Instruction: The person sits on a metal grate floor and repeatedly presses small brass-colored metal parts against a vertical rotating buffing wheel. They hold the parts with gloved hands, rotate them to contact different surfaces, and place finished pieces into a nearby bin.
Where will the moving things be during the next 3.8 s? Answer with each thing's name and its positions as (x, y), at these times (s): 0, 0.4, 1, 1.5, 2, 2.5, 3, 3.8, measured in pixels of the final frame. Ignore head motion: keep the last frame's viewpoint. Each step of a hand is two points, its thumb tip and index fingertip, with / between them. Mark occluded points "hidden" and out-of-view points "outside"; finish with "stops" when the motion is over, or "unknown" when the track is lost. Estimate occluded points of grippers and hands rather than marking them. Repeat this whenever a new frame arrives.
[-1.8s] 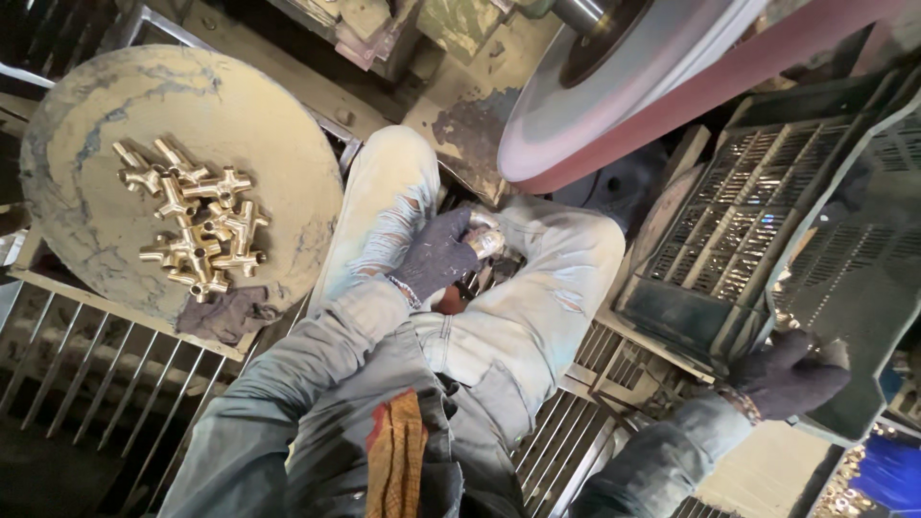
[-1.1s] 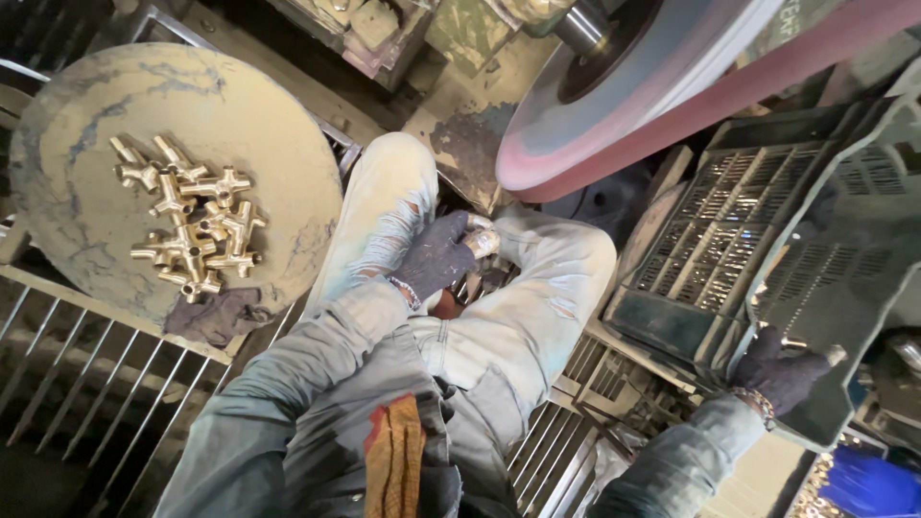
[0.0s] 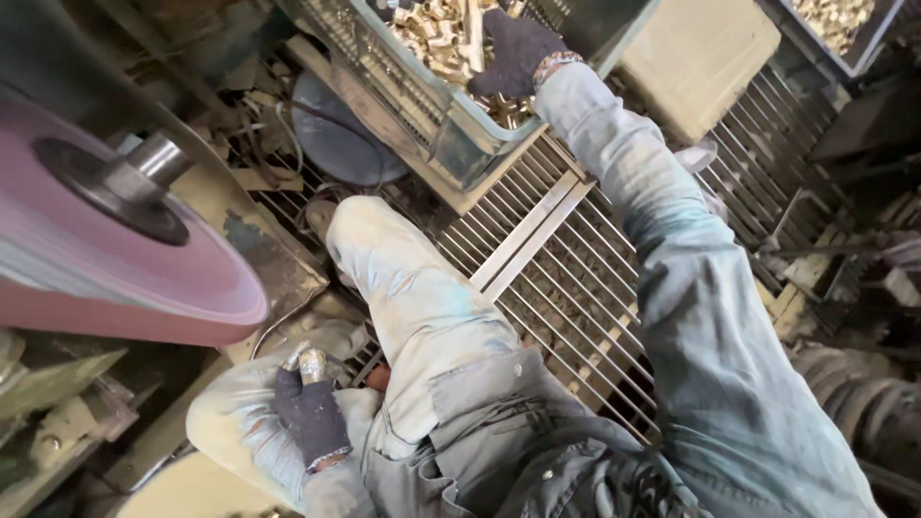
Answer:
left hand: (310, 366)/(302, 349) (296, 386)/(283, 369) (285, 411)/(262, 391) (276, 432)/(247, 417) outside outside outside outside
right hand: (480, 86)/(492, 34) (487, 22)/(514, 10) (334, 348)/(316, 318) (300, 405)/(293, 391) (311, 403)/(317, 381) (310, 404)/(322, 380) (303, 403)/(319, 379) (301, 406)/(308, 386)

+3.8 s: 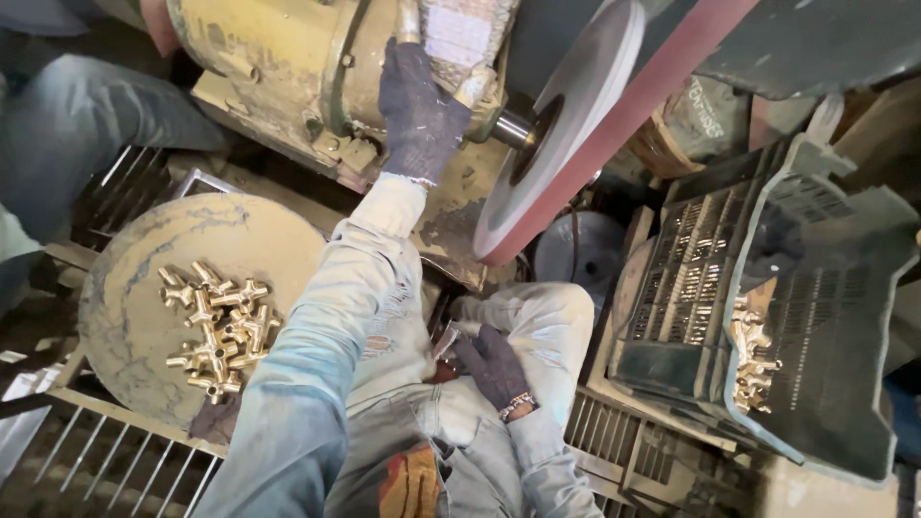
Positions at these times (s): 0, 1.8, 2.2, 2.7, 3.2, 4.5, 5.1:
brass cross-shaped fitting: (213, 384) (213, 384) (213, 384) (213, 384) (213, 384) (198, 401) (422, 333)
right hand: (460, 345)/(471, 344) (461, 337)/(459, 325) (469, 338)/(470, 315) (467, 339)/(481, 305) (462, 343)/(466, 323) (458, 349)/(460, 329) (460, 367)/(473, 330)

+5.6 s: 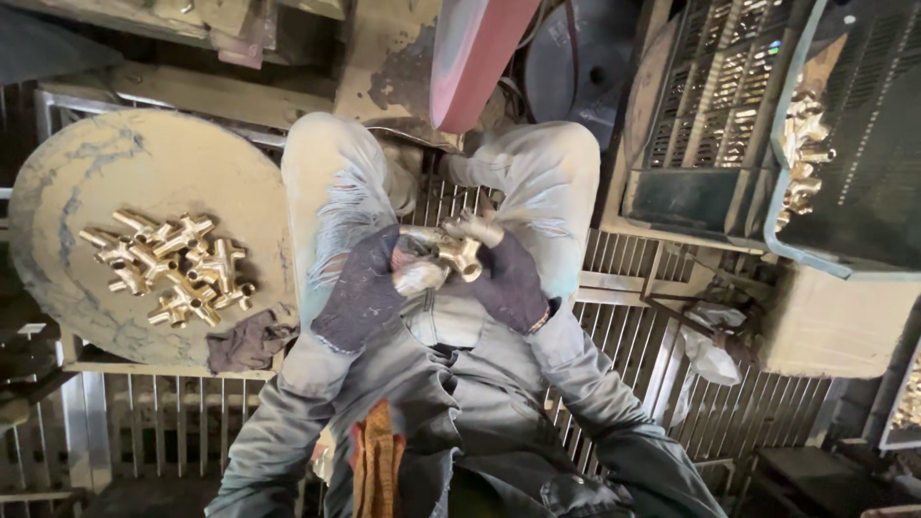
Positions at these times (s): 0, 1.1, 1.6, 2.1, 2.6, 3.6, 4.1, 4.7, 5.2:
brass cross-shaped fitting: (459, 255) (463, 241) (459, 169) (452, 157) (447, 152) (452, 232) (457, 218) (453, 168) (448, 150)
left hand: (429, 266)/(435, 244) (429, 264)/(435, 227) (433, 184)/(443, 169) (430, 158)/(437, 148) (428, 153)/(433, 140) (431, 243)/(435, 215) (433, 237)/(443, 197) (433, 165)/(443, 158) (427, 155)/(432, 146)
right hand: (451, 279)/(462, 223) (479, 260)/(480, 237) (474, 198)/(472, 168) (464, 169)/(470, 142) (456, 151)/(469, 145) (473, 240)/(479, 217) (479, 236)/(476, 220) (473, 179)/(481, 148) (451, 158)/(477, 140)

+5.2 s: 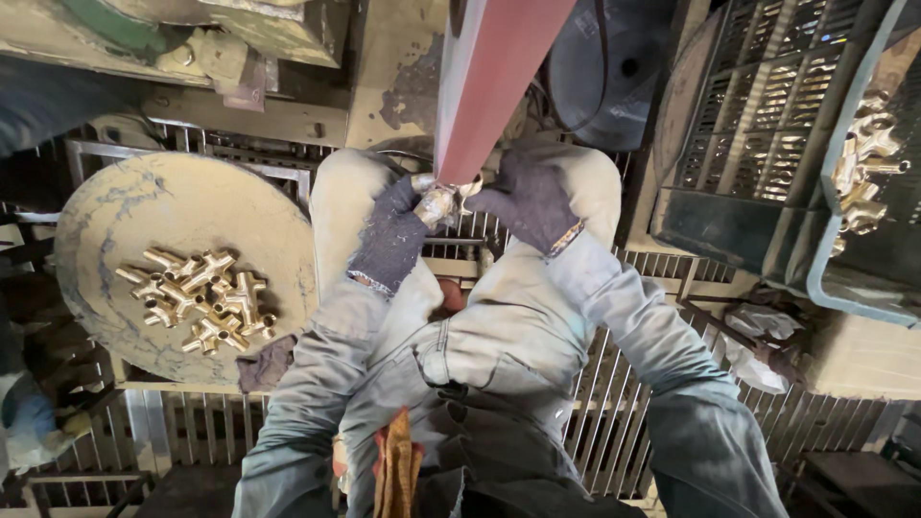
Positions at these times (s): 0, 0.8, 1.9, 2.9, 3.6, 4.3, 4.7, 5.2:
brass cross-shaped fitting: (463, 191) (466, 274) (472, 286) (468, 202) (473, 289) (511, 260) (462, 304) (480, 298)
left hand: (441, 199)/(447, 188) (433, 283)/(440, 251) (435, 302)/(445, 266) (446, 204)/(454, 190) (440, 308)/(451, 274) (433, 303)/(439, 266) (429, 316)/(442, 277) (437, 307)/(448, 265)
right hand: (465, 203)/(494, 178) (476, 284)/(468, 262) (473, 331)/(499, 240) (476, 198)/(476, 165) (469, 334)/(491, 244) (494, 283)/(505, 245) (481, 312)/(486, 297) (491, 312)/(510, 272)

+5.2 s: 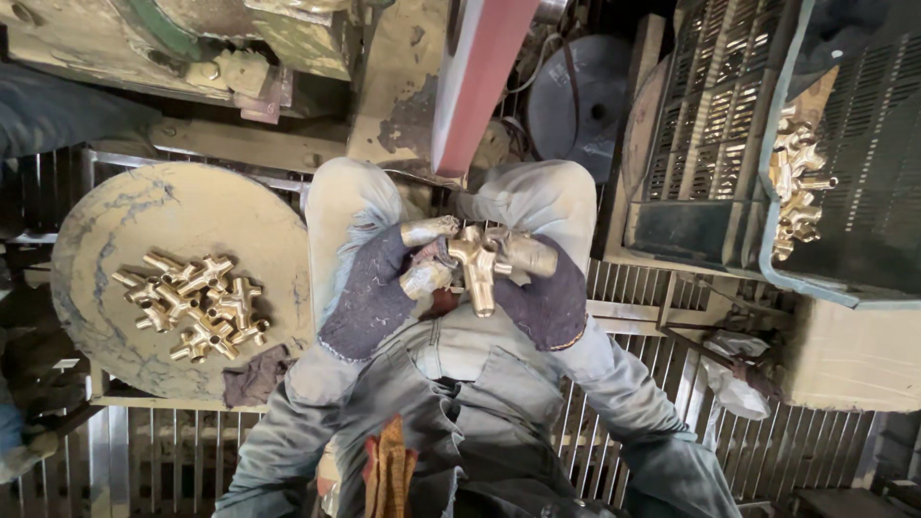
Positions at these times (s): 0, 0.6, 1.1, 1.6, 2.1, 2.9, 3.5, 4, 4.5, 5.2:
brass cross-shaped fitting: (476, 265) (466, 267) (461, 232) (458, 200) (456, 184) (459, 211) (467, 253) (463, 196) (459, 186) (464, 196)
left hand: (438, 269)/(447, 232) (435, 267)/(443, 231) (440, 231)/(450, 212) (437, 194)/(442, 181) (438, 191)/(442, 180) (436, 230)/(444, 210) (433, 275)/(444, 249) (437, 204)/(448, 198) (436, 196)/(440, 184) (439, 197)/(446, 189)
right hand: (486, 283)/(503, 244) (482, 283)/(488, 253) (481, 246)/(480, 229) (476, 211)/(493, 195) (472, 178)/(476, 168) (481, 216)/(477, 210) (480, 275)/(482, 241) (485, 211)/(478, 195) (466, 190)/(476, 180) (478, 200)/(477, 189)

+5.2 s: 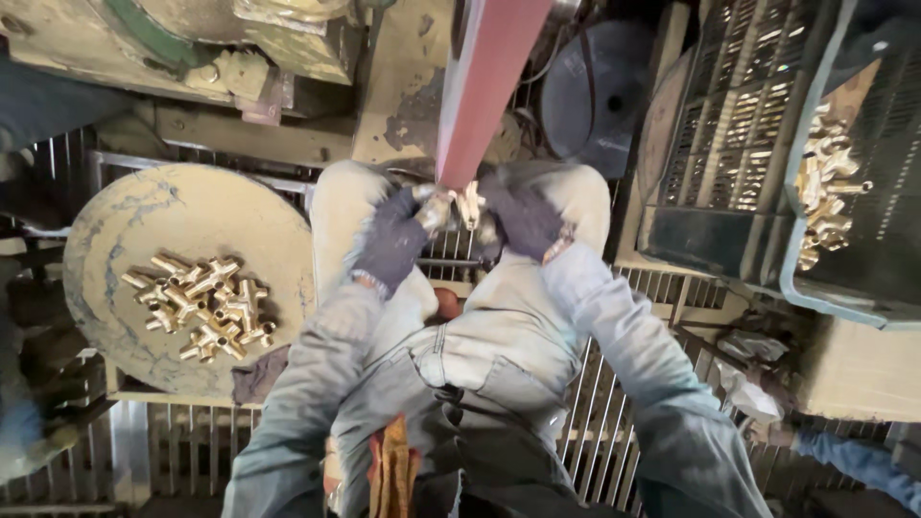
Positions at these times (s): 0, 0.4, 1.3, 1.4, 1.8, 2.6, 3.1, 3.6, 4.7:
brass cross-shaped fitting: (468, 204) (480, 264) (446, 289) (449, 297) (463, 306) (470, 195) (468, 187) (490, 271) (467, 198)
left hand: (441, 208)/(448, 197) (418, 280)/(425, 246) (425, 323)/(429, 292) (427, 322)/(427, 290) (434, 327)/(429, 274) (440, 206)/(450, 198) (437, 203)/(444, 197) (458, 308)/(442, 274) (440, 207)/(442, 191)
right hand: (482, 208)/(482, 194) (496, 267)/(472, 258) (468, 314)/(463, 294) (465, 316)/(463, 287) (476, 300)/(479, 277) (471, 208)/(478, 191) (467, 205)/(474, 191) (482, 289)/(500, 255) (465, 212)/(478, 186)

